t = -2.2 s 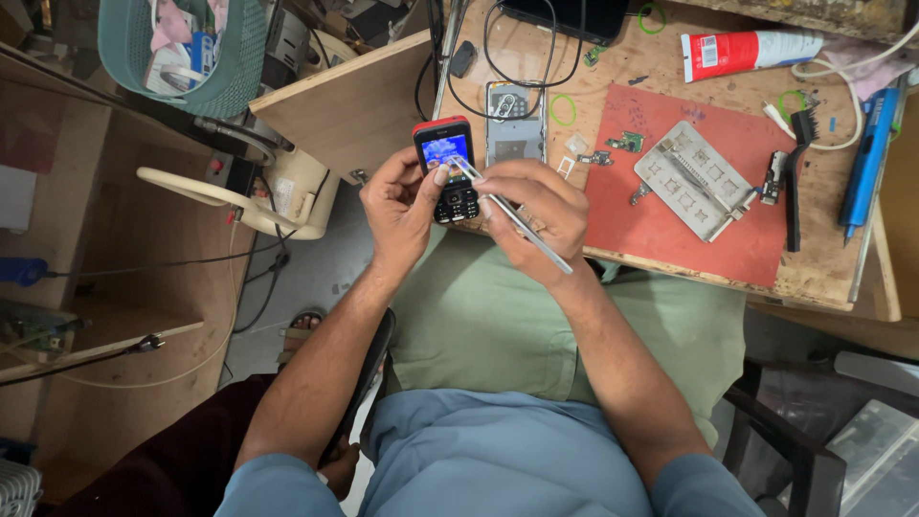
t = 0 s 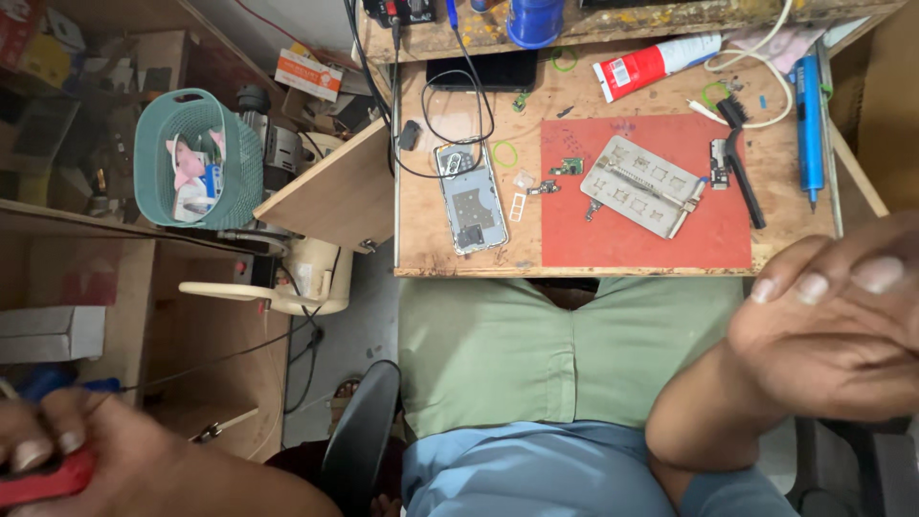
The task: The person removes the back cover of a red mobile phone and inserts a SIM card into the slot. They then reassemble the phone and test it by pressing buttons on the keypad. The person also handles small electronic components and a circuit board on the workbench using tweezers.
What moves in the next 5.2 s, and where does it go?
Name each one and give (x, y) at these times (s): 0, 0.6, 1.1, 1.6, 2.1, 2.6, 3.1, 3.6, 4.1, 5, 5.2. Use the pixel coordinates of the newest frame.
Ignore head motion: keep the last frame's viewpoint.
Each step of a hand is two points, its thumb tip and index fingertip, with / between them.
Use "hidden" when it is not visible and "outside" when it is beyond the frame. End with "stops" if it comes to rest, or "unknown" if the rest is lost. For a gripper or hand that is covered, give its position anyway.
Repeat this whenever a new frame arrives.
metal tweezers: hidden hidden hidden hidden (748, 169) (656, 216) (608, 222) (676, 187) (655, 201) stops
small dark circuit board: (543, 188) (543, 188) (543, 188) (548, 196) (544, 191) (546, 200) (541, 211) (544, 209) (542, 209) (592, 222) (591, 222)
small dark circuit board: (592, 210) (592, 210) (592, 210) (592, 210) (592, 210) (592, 210) (585, 222) (617, 191) (646, 161) stops
right hand: outside/(872, 283) outside/(886, 267) outside/(879, 364) (858, 309)/(814, 265) (724, 165)/(722, 151) (614, 211)/(621, 195) (590, 228)/(585, 222) (643, 167)/(645, 157) (623, 198)/(630, 183) stops

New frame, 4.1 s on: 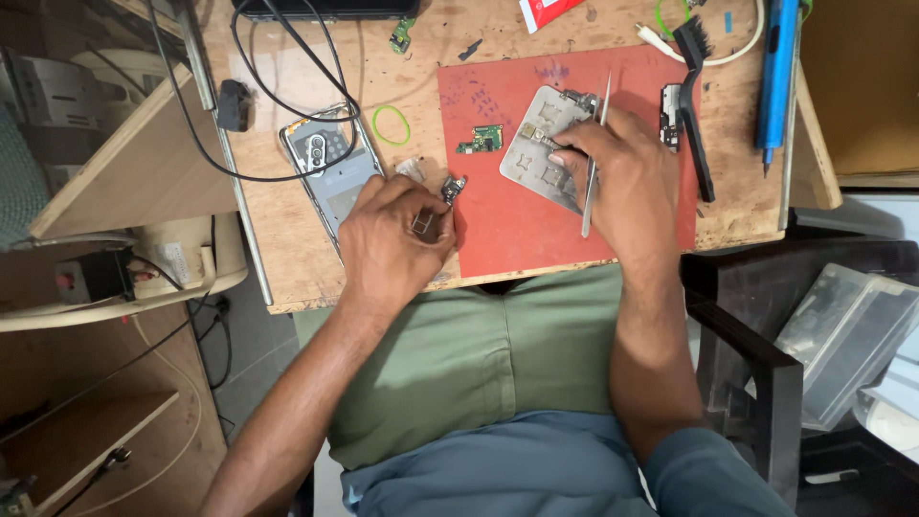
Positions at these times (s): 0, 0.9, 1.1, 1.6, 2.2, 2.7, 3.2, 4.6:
metal tweezers: (596, 158) (596, 161) (591, 161) (569, 166) (579, 167) (570, 159) (587, 160) (586, 170)
silver spring-loaded circuit board holder: (563, 151) (561, 149) (560, 148) (535, 148) (533, 147) (525, 145) (535, 145) (534, 148)
small dark circuit board: (452, 188) (523, 197) (523, 199) (517, 205) stops
left hand: (446, 214)/(437, 206) (512, 225)/(500, 215) (520, 224)/(499, 211) (511, 224)/(498, 214) (506, 224)/(496, 218) (507, 222)/(494, 217) (506, 222)/(490, 217) (517, 228)/(493, 226)
right hand: (555, 156)/(563, 135) (557, 156)/(563, 134) (553, 157)/(559, 135) (531, 160)/(537, 133) (549, 161)/(545, 142) (531, 160)/(532, 136) (558, 164)/(550, 140) (548, 166)/(552, 141)

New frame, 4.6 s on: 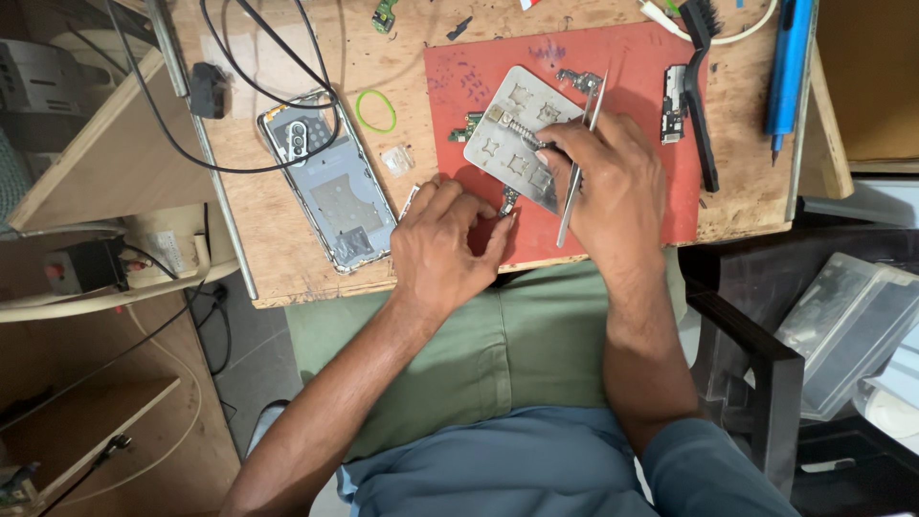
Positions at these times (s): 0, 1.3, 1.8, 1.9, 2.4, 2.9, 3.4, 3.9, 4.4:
metal tweezers: (582, 161) (581, 160) (605, 156) (603, 160) (597, 160) (597, 160) (618, 147) (643, 181) (676, 161)
silver spring-loaded circuit board holder: (527, 138) (528, 138) (551, 133) (548, 138) (544, 143) (545, 143) (577, 148) stops
left hand: (510, 221)/(486, 219) (507, 222)/(490, 222) (509, 214)/(491, 214) (509, 211)/(488, 214) (507, 211)/(486, 212) (499, 212)/(487, 205) (505, 216)/(485, 207) (468, 175)/(444, 149) outside
right hand: (542, 157)/(546, 130) (550, 154)/(546, 128) (570, 149)/(570, 133) (565, 155)/(568, 135) (561, 163)/(562, 133) (558, 165)/(562, 134) (556, 144)/(579, 116) (583, 131)/(591, 105) (600, 129)/(626, 103)

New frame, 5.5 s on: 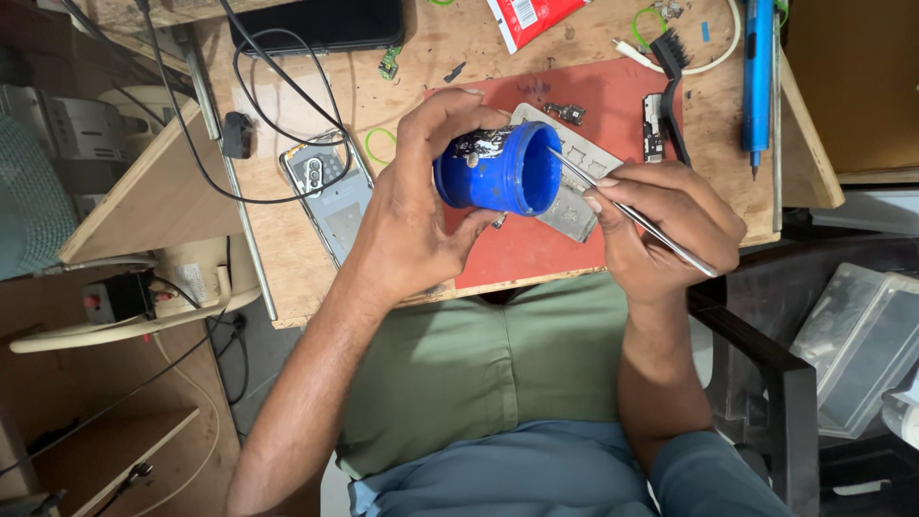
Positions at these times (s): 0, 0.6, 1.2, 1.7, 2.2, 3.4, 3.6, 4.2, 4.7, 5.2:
metal tweezers: (635, 214) (640, 212) (705, 196) (617, 244) (580, 265) stops
blue plastic jar: (498, 169) (498, 166) outside hidden hidden hidden hidden hidden hidden hidden
left hand: (508, 220)/(469, 104) (506, 216)/(468, 99) outside (473, 180)/(458, 140) (494, 303)/(486, 238) stops
right hand: (589, 187)/(616, 180) (593, 185)/(622, 179) (674, 177)/(692, 173) (598, 228)/(612, 235) (555, 248)/(566, 254) stops

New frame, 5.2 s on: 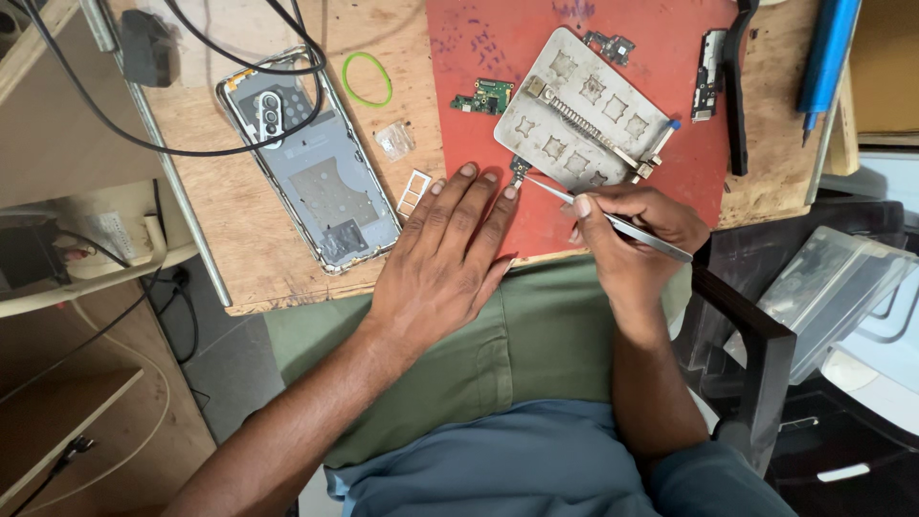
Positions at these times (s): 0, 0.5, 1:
metal tweezers: (612, 220) (628, 213) (684, 207)
left hand: (510, 266)/(506, 191) (511, 265)/(508, 188) (427, 246)/(425, 201)
right hand: (584, 197)/(596, 206) (610, 194)/(621, 203) (677, 191)/(681, 179)

